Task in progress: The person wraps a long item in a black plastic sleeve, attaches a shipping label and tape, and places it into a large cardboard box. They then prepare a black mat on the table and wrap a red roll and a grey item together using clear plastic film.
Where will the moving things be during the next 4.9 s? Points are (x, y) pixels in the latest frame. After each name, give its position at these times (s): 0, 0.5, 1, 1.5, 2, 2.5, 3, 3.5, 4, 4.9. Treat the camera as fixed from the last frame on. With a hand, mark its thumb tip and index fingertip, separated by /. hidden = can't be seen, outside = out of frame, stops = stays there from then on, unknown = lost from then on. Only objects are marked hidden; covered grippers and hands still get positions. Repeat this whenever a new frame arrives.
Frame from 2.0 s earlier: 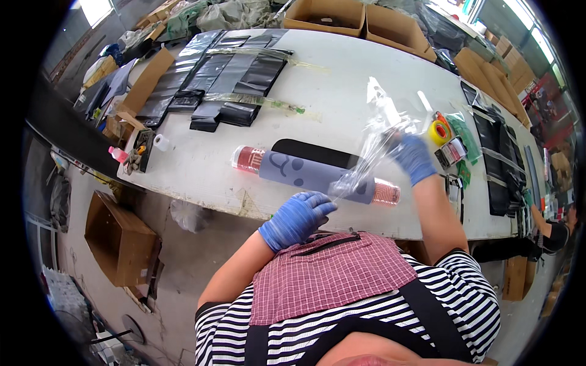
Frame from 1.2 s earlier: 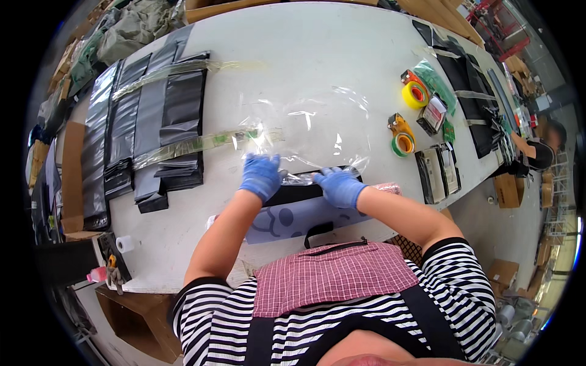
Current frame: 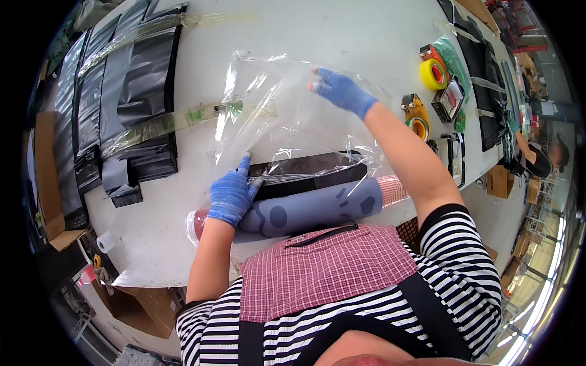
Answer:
clear plastic film: (293, 119) (300, 122) (277, 85) (283, 100) (293, 102) (285, 104) (281, 103) (282, 101) (285, 100) (295, 102)
left hand: (260, 181)/(245, 154) (258, 184)/(243, 160) (198, 171)/(203, 166) (209, 186)/(214, 180) (209, 189)/(218, 185) (218, 187)/(222, 165) (221, 187)/(224, 160) (232, 182)/(218, 153) (229, 180)/(252, 166) (248, 206)/(244, 183)
right hand: (311, 88)/(314, 71) (308, 160)/(308, 142) (360, 140)/(358, 135) (368, 149)/(365, 148) (372, 156)/(367, 153) (363, 156)/(368, 147) (363, 158)/(360, 143) (357, 161)/(360, 147) (357, 159)/(359, 145) (349, 189)/(355, 158)

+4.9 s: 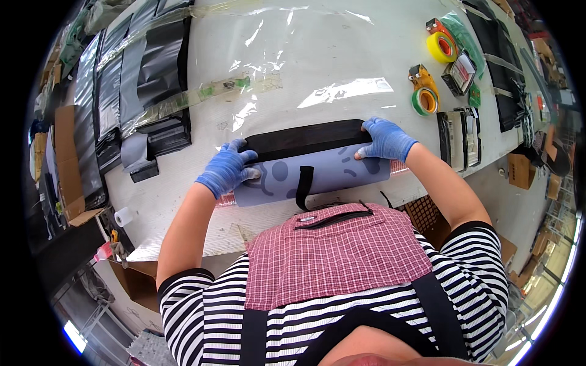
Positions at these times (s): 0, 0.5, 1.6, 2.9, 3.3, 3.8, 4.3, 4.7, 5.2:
grey printed mat rolled around a red roll: (312, 173) (314, 171) (312, 169) (309, 161) (305, 150) (299, 144) (306, 122) (320, 179) (312, 178)
clear plastic film: (300, 73) (303, 79) (303, 78) (311, 81) (308, 76) (291, 76) (305, 60) (306, 109) (300, 115)
left hand: (256, 174)/(254, 153) (255, 206)/(254, 157) (257, 192)/(245, 151) (254, 170)/(249, 154) (251, 151)/(241, 145) (279, 163)/(280, 136) (280, 139)/(282, 103) (299, 194)/(292, 163) (281, 199)/(274, 175)

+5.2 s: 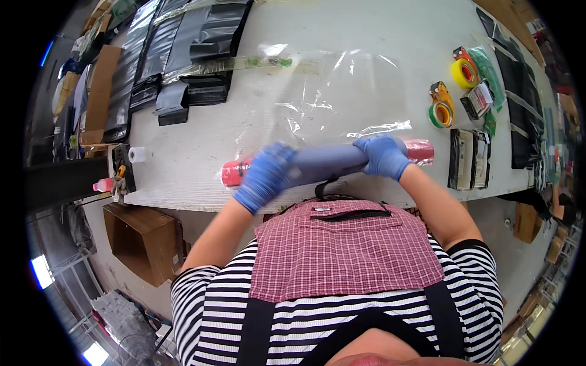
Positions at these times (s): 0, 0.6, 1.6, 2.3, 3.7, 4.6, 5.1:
grey printed mat rolled around a red roll: (328, 163) (327, 128) (332, 161) (332, 163) (333, 132) stops
clear plastic film: (331, 101) (331, 79) (328, 116) (326, 117) (329, 109) (323, 112) (323, 110)
left hand: (295, 172)/(295, 147) (300, 146)/(308, 110) (253, 120)/(236, 101) (267, 137)/(269, 131) (314, 148)/(320, 118) stops
right hand: (367, 164)/(359, 143) (345, 138)/(339, 107) (350, 176)/(343, 144) (342, 178)/(344, 149) (363, 94)/(360, 88) (340, 99)/(342, 97) (342, 78)/(341, 75)

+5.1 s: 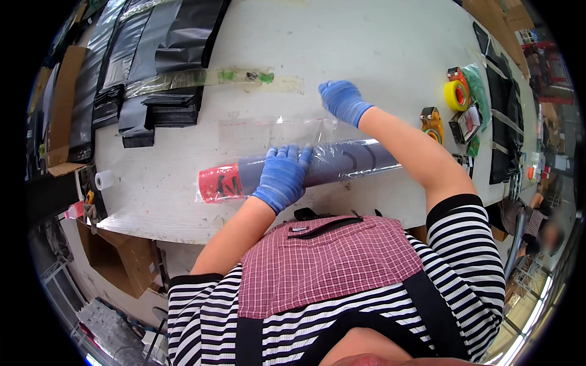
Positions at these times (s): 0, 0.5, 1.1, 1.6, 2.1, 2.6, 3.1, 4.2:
grey printed mat rolled around a red roll: (316, 165) (314, 166) (315, 167) (318, 181) (319, 191) (305, 158) (309, 167) (384, 135)
clear plastic film: (307, 137) (303, 137) (314, 140) (317, 164) (320, 185) (305, 154) (308, 163) (383, 133)
left hand: (300, 181)/(307, 145) (299, 180)/(305, 146) (302, 180)/(309, 145) (297, 200)/(302, 164) (293, 211)/(301, 176) (245, 177)/(235, 141) (259, 170)/(267, 146) (112, 104)/(109, 90)
right hand: (327, 96)/(326, 93) (308, 126)/(310, 120) (324, 37)/(324, 37) (469, 169)/(468, 165) (425, 200)/(435, 182) (360, 169)/(362, 132) (351, 182)/(349, 159) (368, 183)/(402, 164)

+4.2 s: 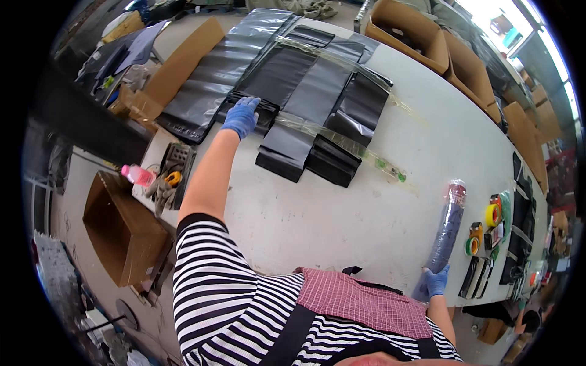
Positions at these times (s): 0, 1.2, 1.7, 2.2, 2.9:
black plastic sleeve: (275, 78) (261, 91) (271, 87) (273, 84) (268, 85)
left hand: (254, 114)/(256, 99) (238, 139)/(238, 139) (233, 121)/(237, 118) (231, 131)/(234, 121) (232, 131)/(237, 126)

